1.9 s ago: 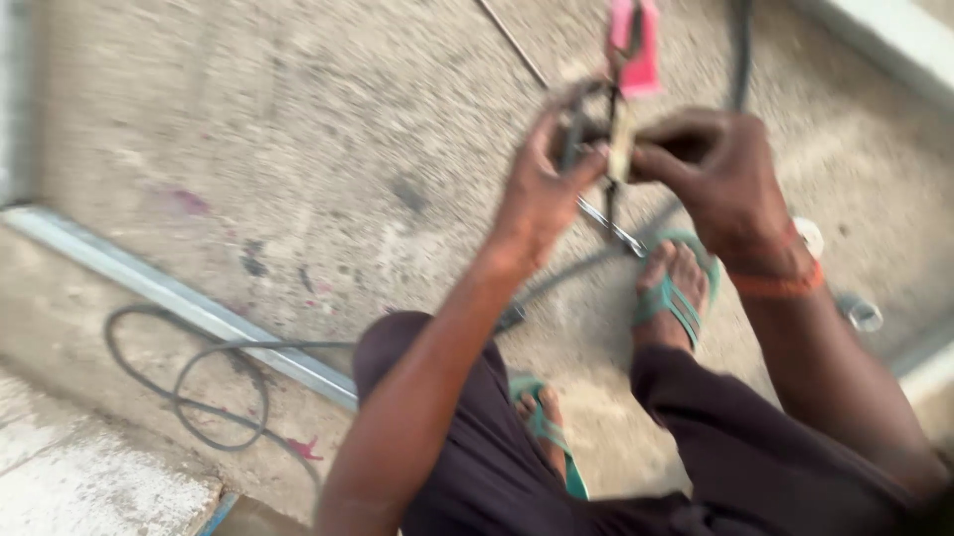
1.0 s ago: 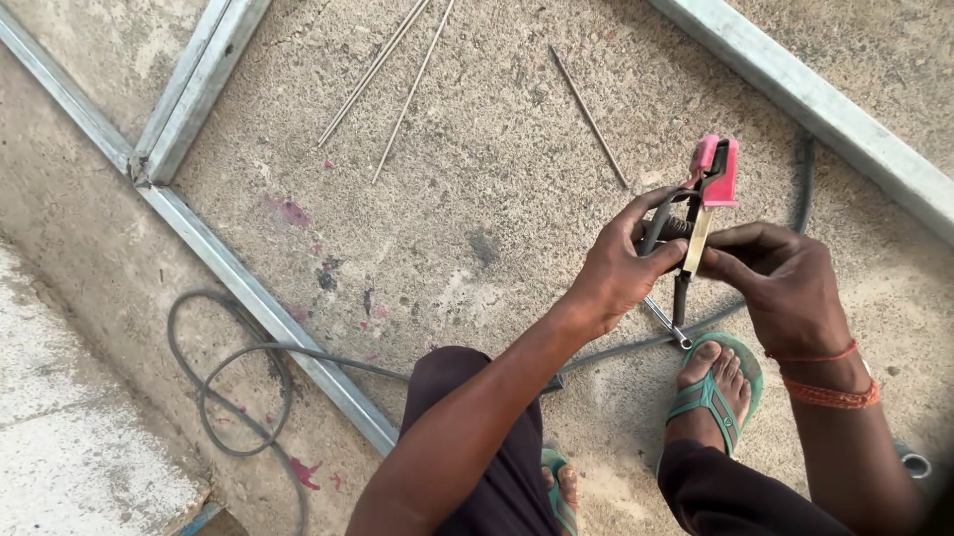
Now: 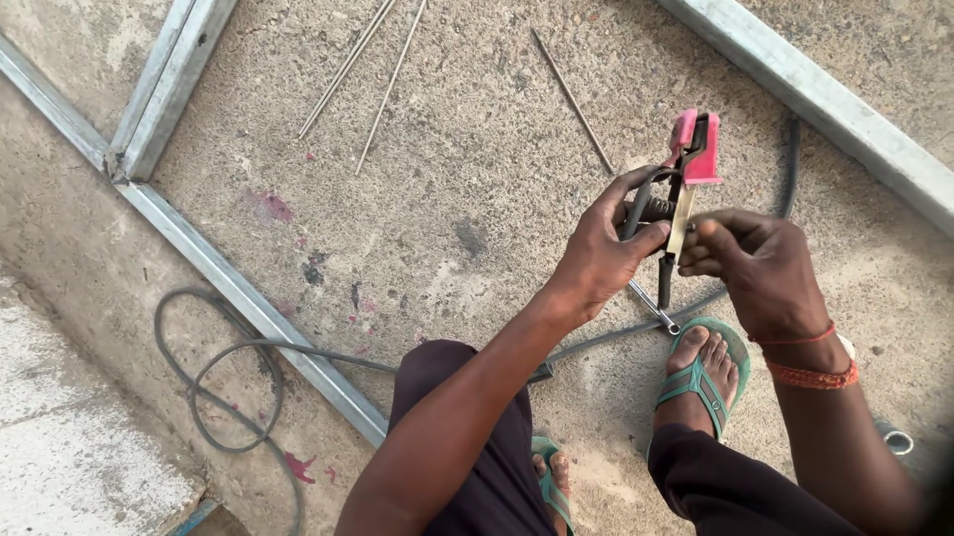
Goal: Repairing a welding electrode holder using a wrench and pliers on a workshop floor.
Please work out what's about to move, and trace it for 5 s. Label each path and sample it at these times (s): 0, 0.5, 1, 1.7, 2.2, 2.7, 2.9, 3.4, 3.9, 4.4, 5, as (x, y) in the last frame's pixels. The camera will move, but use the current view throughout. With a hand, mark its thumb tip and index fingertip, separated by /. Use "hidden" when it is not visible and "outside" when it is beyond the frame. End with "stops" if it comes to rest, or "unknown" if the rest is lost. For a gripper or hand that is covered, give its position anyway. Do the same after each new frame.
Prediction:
electrode holder with pink jaws: (678, 197) (680, 201) (678, 212) (661, 221) (682, 225) (679, 226) (675, 228) (706, 208) (713, 202) (672, 227) (667, 228)
left hand: (669, 229)/(654, 171) (672, 236)/(662, 174) (664, 244)/(663, 182) (651, 246)/(648, 191) (665, 256)/(670, 201) (662, 253)/(663, 200) (663, 254)/(663, 200) (707, 247)/(691, 198) (712, 257)/(697, 196) (674, 262)/(659, 208) (648, 260)/(648, 208)
right hand: (696, 235)/(691, 218) (695, 233)/(684, 235) (687, 249)/(681, 235) (670, 254)/(673, 237) (678, 267)/(677, 250) (676, 271)/(672, 255) (678, 268)/(678, 249) (704, 255)/(716, 235) (715, 253)/(727, 229) (683, 274)/(682, 255) (668, 272)/(668, 256)

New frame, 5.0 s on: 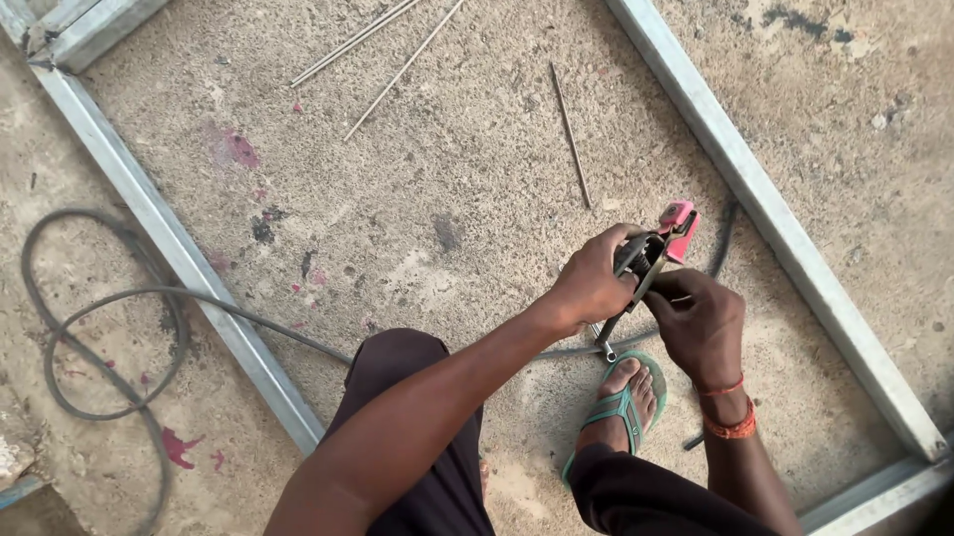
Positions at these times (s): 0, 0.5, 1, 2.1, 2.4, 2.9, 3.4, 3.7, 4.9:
electrode holder with pink jaws: (654, 256) (648, 240) (637, 211) (574, 226) (549, 238) (553, 225) (548, 223) (552, 230) (548, 218)
small dark metal clamp plate: hidden hidden hidden (610, 251) (588, 259) (594, 265) stops
left hand: (633, 281)/(640, 236) (638, 268)/(642, 218) (639, 247)/(637, 191) (581, 218)/(568, 224) (560, 215)/(543, 227) (559, 199)/(548, 215) (552, 215)/(540, 211) (554, 223)/(540, 215) (545, 205)/(551, 213)
right hand: (647, 295)/(649, 282) (665, 284)/(676, 281) (664, 260)/(633, 253) (613, 243)/(605, 252) (595, 263)/(603, 264) (605, 271)/(609, 262) (593, 257)/(587, 257) (595, 274)/(597, 268) (558, 266)/(549, 266)

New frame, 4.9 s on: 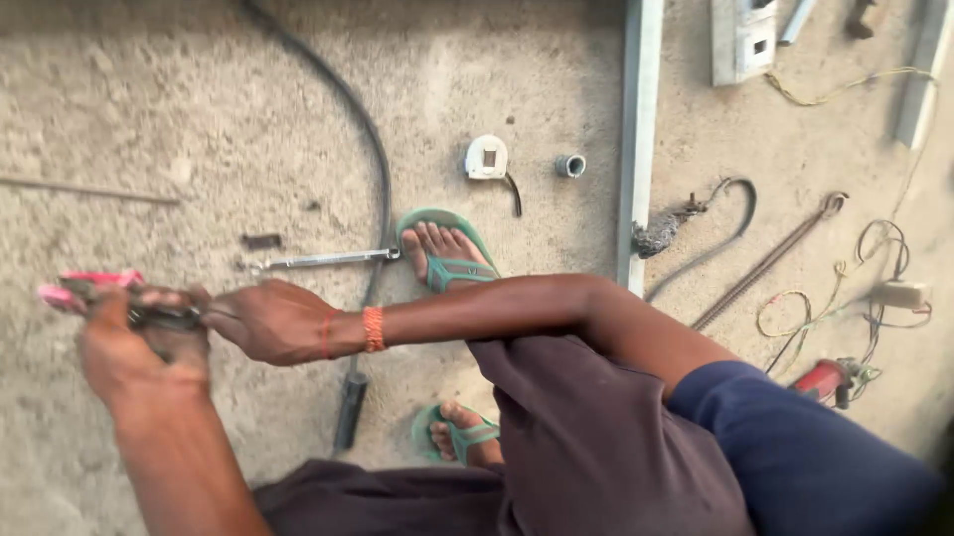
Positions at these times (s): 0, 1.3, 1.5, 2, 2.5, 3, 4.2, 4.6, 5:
electrode holder with pink jaws: (134, 302) (127, 309) (138, 311) (118, 344) (162, 328) (223, 311) (264, 275) (202, 290) (238, 260)
silver ring wrench: (325, 259) (325, 259) (325, 259) (325, 259) (325, 259) (325, 250) (373, 248) (357, 241) (370, 268)
left hand: (119, 289)/(135, 287) (105, 296)/(155, 286) (106, 302)/(146, 286) (75, 318)/(128, 294) (138, 315)/(170, 297) (188, 297)/(207, 294) (213, 256)/(229, 256) (192, 270)/(205, 274) (212, 240)/(237, 239)
right hand: (213, 322)/(218, 319) (243, 305)/(254, 294) (237, 303)/(251, 298) (260, 327)/(274, 329) (223, 282)/(245, 276) (343, 269)/(335, 258) (330, 294)/(310, 290) (368, 271)/(338, 267) (295, 285)/(275, 257)

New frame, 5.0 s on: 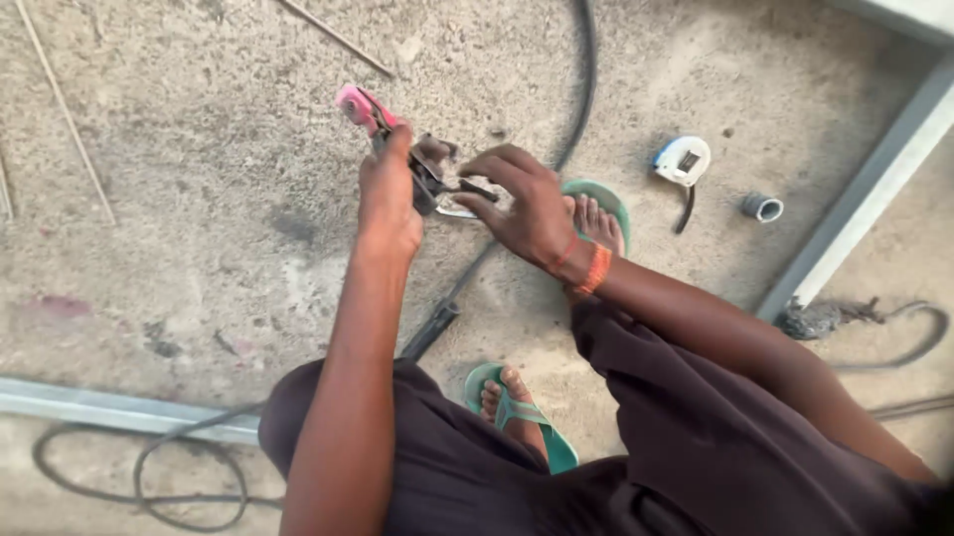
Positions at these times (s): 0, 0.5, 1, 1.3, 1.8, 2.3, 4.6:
electrode holder with pink jaws: (408, 155) (448, 156) (442, 219) hidden hidden hidden outside
left hand: (398, 128)/(415, 135) (439, 146)/(446, 147) (407, 140)/(445, 154) unknown
right hand: (459, 202)/(457, 169) (476, 196)/(487, 175) (904, 174)/(876, 172) outside outside outside outside

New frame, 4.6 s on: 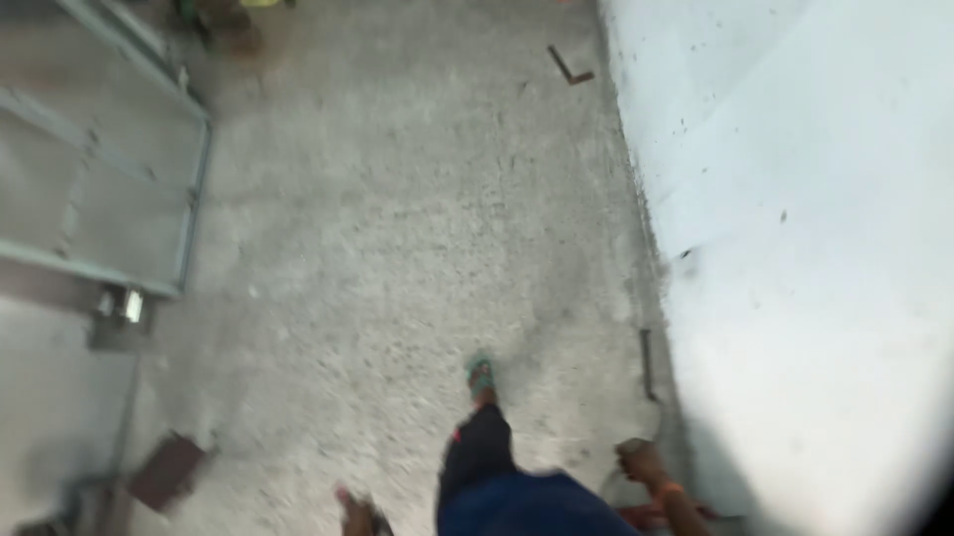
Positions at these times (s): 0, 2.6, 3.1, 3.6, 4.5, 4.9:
electrode holder with pink jaws: (365, 515) hidden hidden outside (448, 29) (454, 56)
pink-handled pliers and screwdriver: hidden outside outside outside outside (300, 26)
right hand: (621, 442)/(620, 452) outside outside outside outside (304, 13)/(306, 29)

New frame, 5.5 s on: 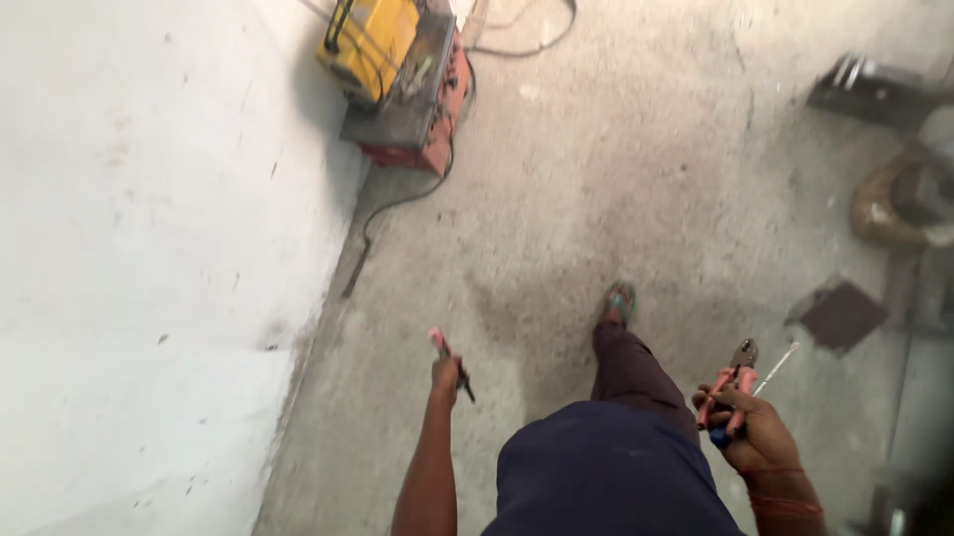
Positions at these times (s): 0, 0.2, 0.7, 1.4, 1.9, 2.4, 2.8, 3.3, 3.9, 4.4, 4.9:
electrode holder with pink jaws: (450, 363) (491, 371) (548, 193) outside outside outside outside outside outside outside outside
pink-handled pliers and screwdriver: (739, 387) (776, 263) (860, 75) outside outside outside outside outside outside outside outside
left hand: (460, 357)/(460, 363) (499, 359)/(502, 366) (554, 186)/(555, 195) outside outside outside outside outside outside outside outside
right hand: (721, 389)/(714, 379) (756, 272)/(743, 267) (835, 81)/(833, 83) outside outside outside outside outside outside outside outside

